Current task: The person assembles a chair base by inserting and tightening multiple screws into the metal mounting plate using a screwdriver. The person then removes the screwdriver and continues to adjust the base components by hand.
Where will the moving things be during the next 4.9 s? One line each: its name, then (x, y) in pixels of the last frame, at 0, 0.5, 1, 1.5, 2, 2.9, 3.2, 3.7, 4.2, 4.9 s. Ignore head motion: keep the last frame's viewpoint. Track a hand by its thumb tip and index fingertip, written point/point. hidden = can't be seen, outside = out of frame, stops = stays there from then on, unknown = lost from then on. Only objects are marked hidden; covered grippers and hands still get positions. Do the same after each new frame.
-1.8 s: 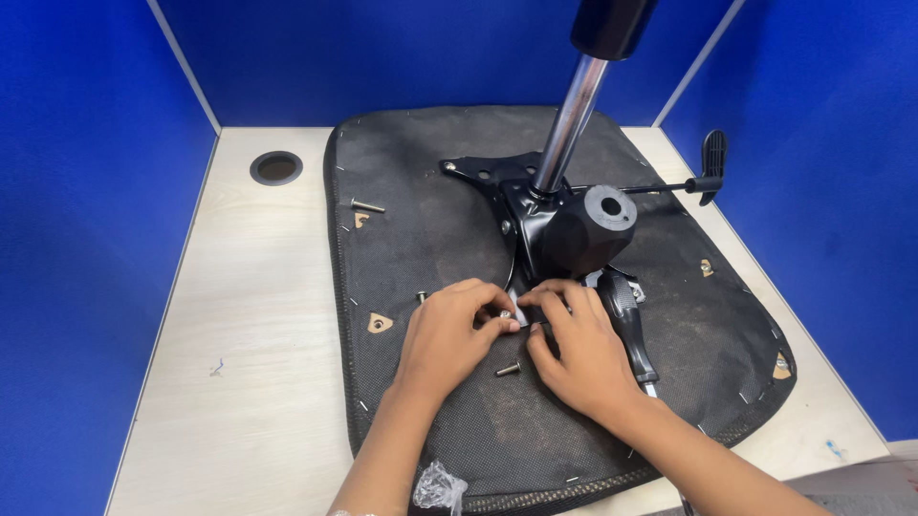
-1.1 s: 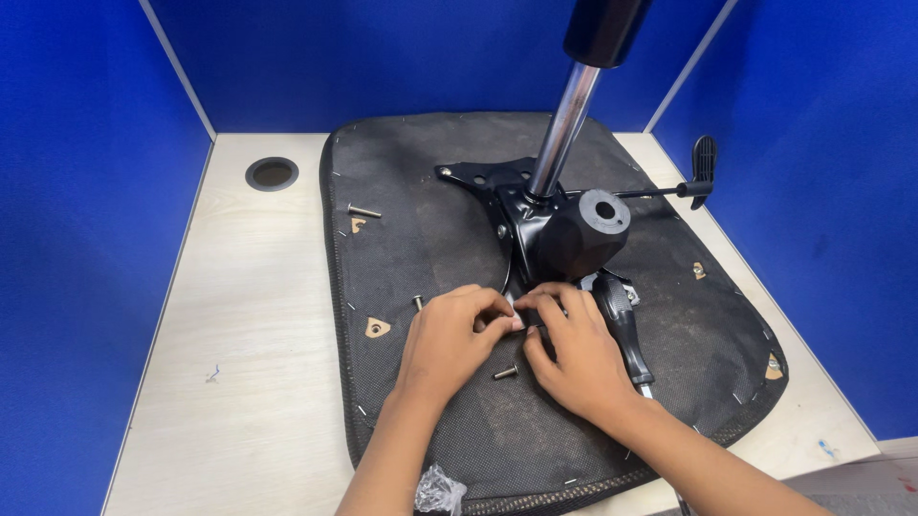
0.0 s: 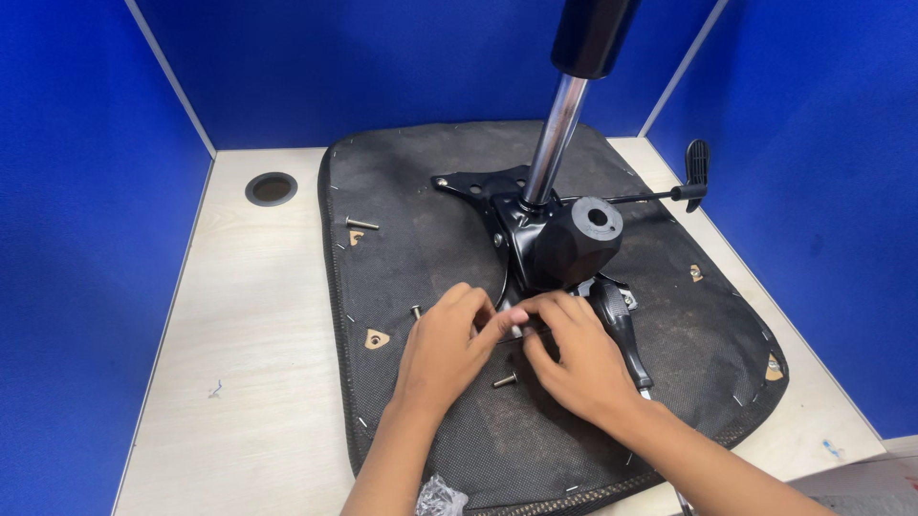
silver screw: (512, 327) (494, 325) stops
left hand: (521, 312)/(482, 330) (484, 286)/(476, 313) (481, 285)/(476, 310) (476, 283)/(474, 313) (474, 282)/(475, 309) (470, 280)/(476, 310) (469, 280)/(472, 315) (469, 279)/(474, 311) (470, 281)/(473, 314) (470, 280)/(478, 304)
right hand: (526, 334)/(521, 309) (497, 335)/(504, 323) (492, 331)/(508, 315) (502, 344)/(488, 310) (492, 327)/(497, 318) (492, 344)/(486, 311) (496, 326)/(490, 313) (491, 343)/(485, 318) (501, 321)/(501, 320) (493, 327)/(505, 317)

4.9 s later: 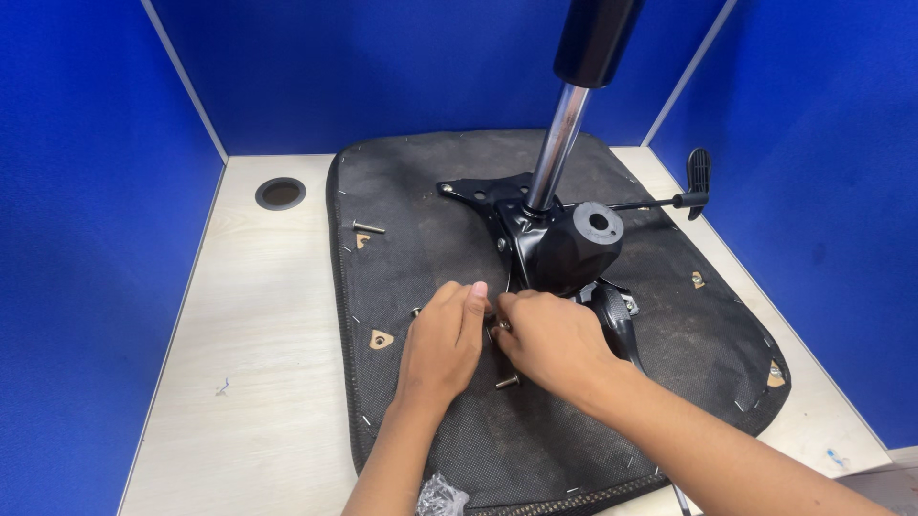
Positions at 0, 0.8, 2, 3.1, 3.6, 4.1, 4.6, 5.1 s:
right hand: (500, 331)/(511, 322) (515, 335)/(502, 336) (512, 337)/(497, 331) (500, 330)/(513, 334) (508, 327)/(514, 334) (492, 335)/(511, 323) (508, 326)/(511, 330) (514, 319)/(503, 313)

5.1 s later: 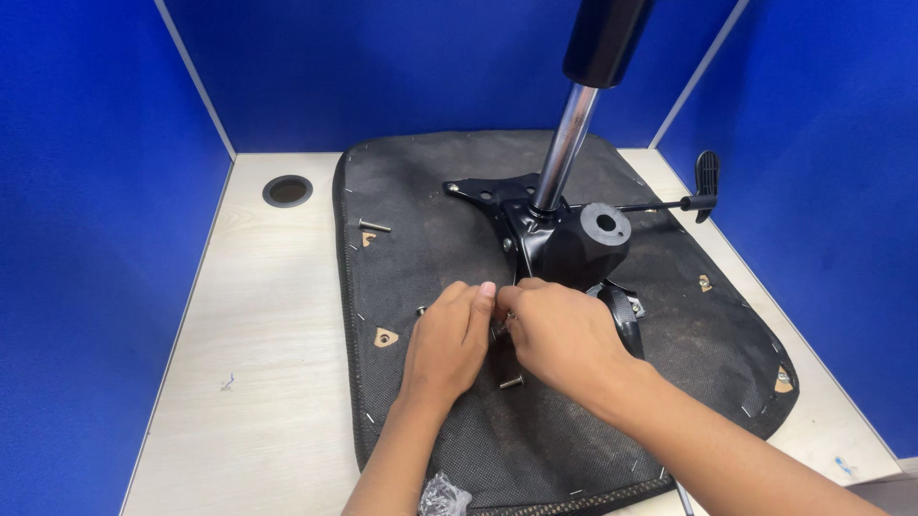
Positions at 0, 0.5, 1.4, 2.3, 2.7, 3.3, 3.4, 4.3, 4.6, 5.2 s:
black-handled screwdriver: (633, 350) (633, 350) (633, 350) (633, 350) (633, 350) (633, 350) (633, 350) (666, 369) (728, 314) (816, 259)
silver screw: (503, 327) (518, 319) (654, 304) (648, 317) (652, 324) (662, 329) stops
left hand: (485, 284)/(487, 314) (495, 308)/(486, 314) (498, 316)/(491, 317) (496, 317)/(490, 315) (497, 317)/(490, 314) (465, 308)/(439, 275) (464, 303)/(444, 269) (485, 309)/(463, 279) (499, 319)/(489, 292) (498, 321)/(497, 306)
right hand: (518, 319)/(507, 313) (517, 320)/(516, 314) (645, 311)/(645, 303) (644, 339)/(636, 327) (643, 339)/(634, 326) (646, 340)/(642, 311) (645, 332)/(646, 304) (633, 314)/(625, 306) (737, 256)/(723, 246) (787, 236)/(798, 207)

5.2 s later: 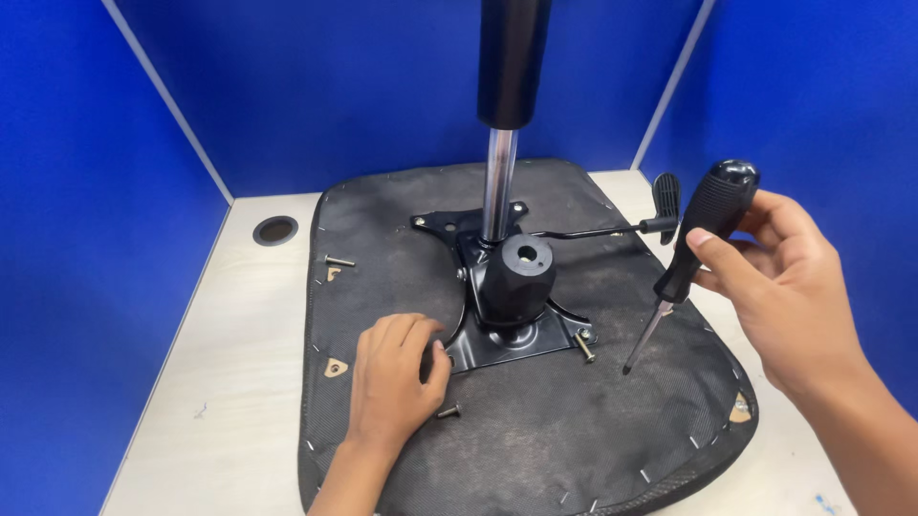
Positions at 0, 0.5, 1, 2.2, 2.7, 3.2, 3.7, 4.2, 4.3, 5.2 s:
black-handled screwdriver: (678, 275) (699, 269) (709, 260) (699, 239) (689, 235) (679, 233) (665, 237) (651, 239) (661, 234) (671, 222)
silver screw: (587, 334) (587, 334) (587, 334) (587, 334) (587, 334) (587, 334) (596, 317) (595, 314) stops
left hand: (439, 344)/(437, 329) (577, 330)/(572, 317) (641, 369)/(632, 328) (601, 350)/(606, 308) (630, 339)/(609, 316) (612, 326)/(596, 311) (611, 321)/(594, 314) (602, 316)/(591, 306) stops
right hand: (702, 236)/(715, 203) (719, 238)/(727, 201) (708, 241)/(711, 187) (693, 223)/(692, 169) (685, 214)/(684, 155) (679, 221)/(677, 165) (666, 227)/(665, 172) (641, 217)/(642, 163) (648, 208)/(658, 139) (689, 162)/(653, 144)

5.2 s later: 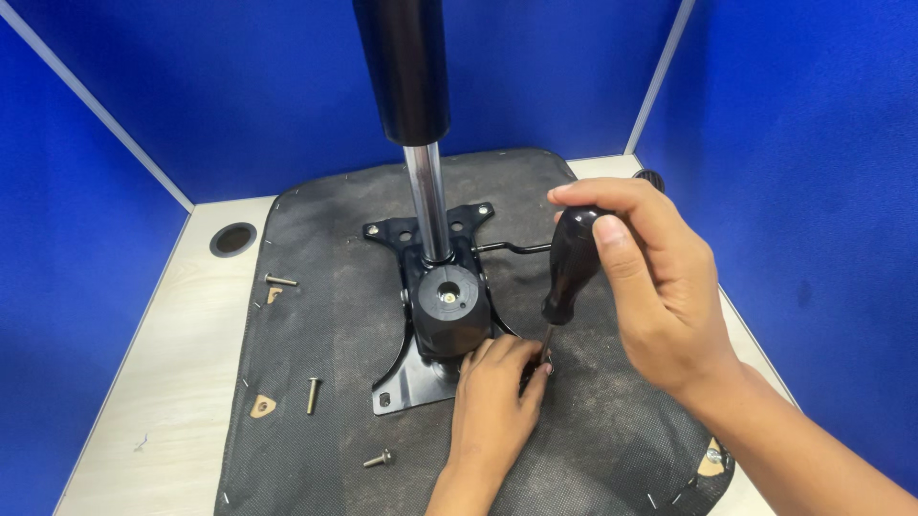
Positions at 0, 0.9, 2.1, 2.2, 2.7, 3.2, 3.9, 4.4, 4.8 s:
right hand: (600, 220)/(564, 195) (610, 251)/(566, 241) (623, 226)/(586, 188) (621, 215)/(577, 206) (548, 249)/(588, 211) (586, 243)/(554, 203) (590, 252)/(551, 243) (589, 244)/(566, 230) (599, 237)/(581, 212)

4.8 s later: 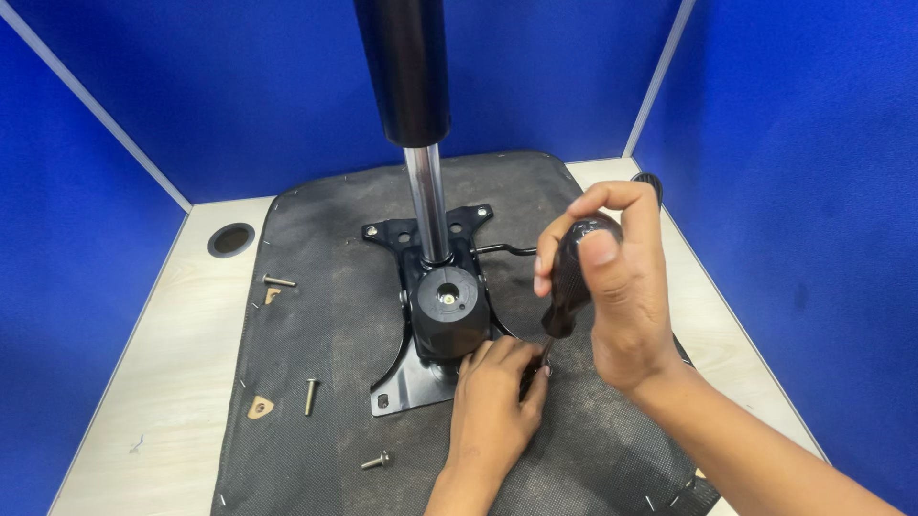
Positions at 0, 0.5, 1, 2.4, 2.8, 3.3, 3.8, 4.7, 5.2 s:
black-handled screwdriver: (562, 311) (551, 310) (550, 303) (552, 320) (546, 325) (545, 311) (551, 289) (551, 301) (566, 300)
right hand: (597, 239)/(579, 214) (551, 248)/(532, 209) (531, 228)/(545, 204) (565, 263)/(532, 250) (540, 260)/(537, 256) (581, 237)/(542, 217) (502, 268)/(528, 245) (504, 291)/(526, 272) (517, 286)/(559, 255)

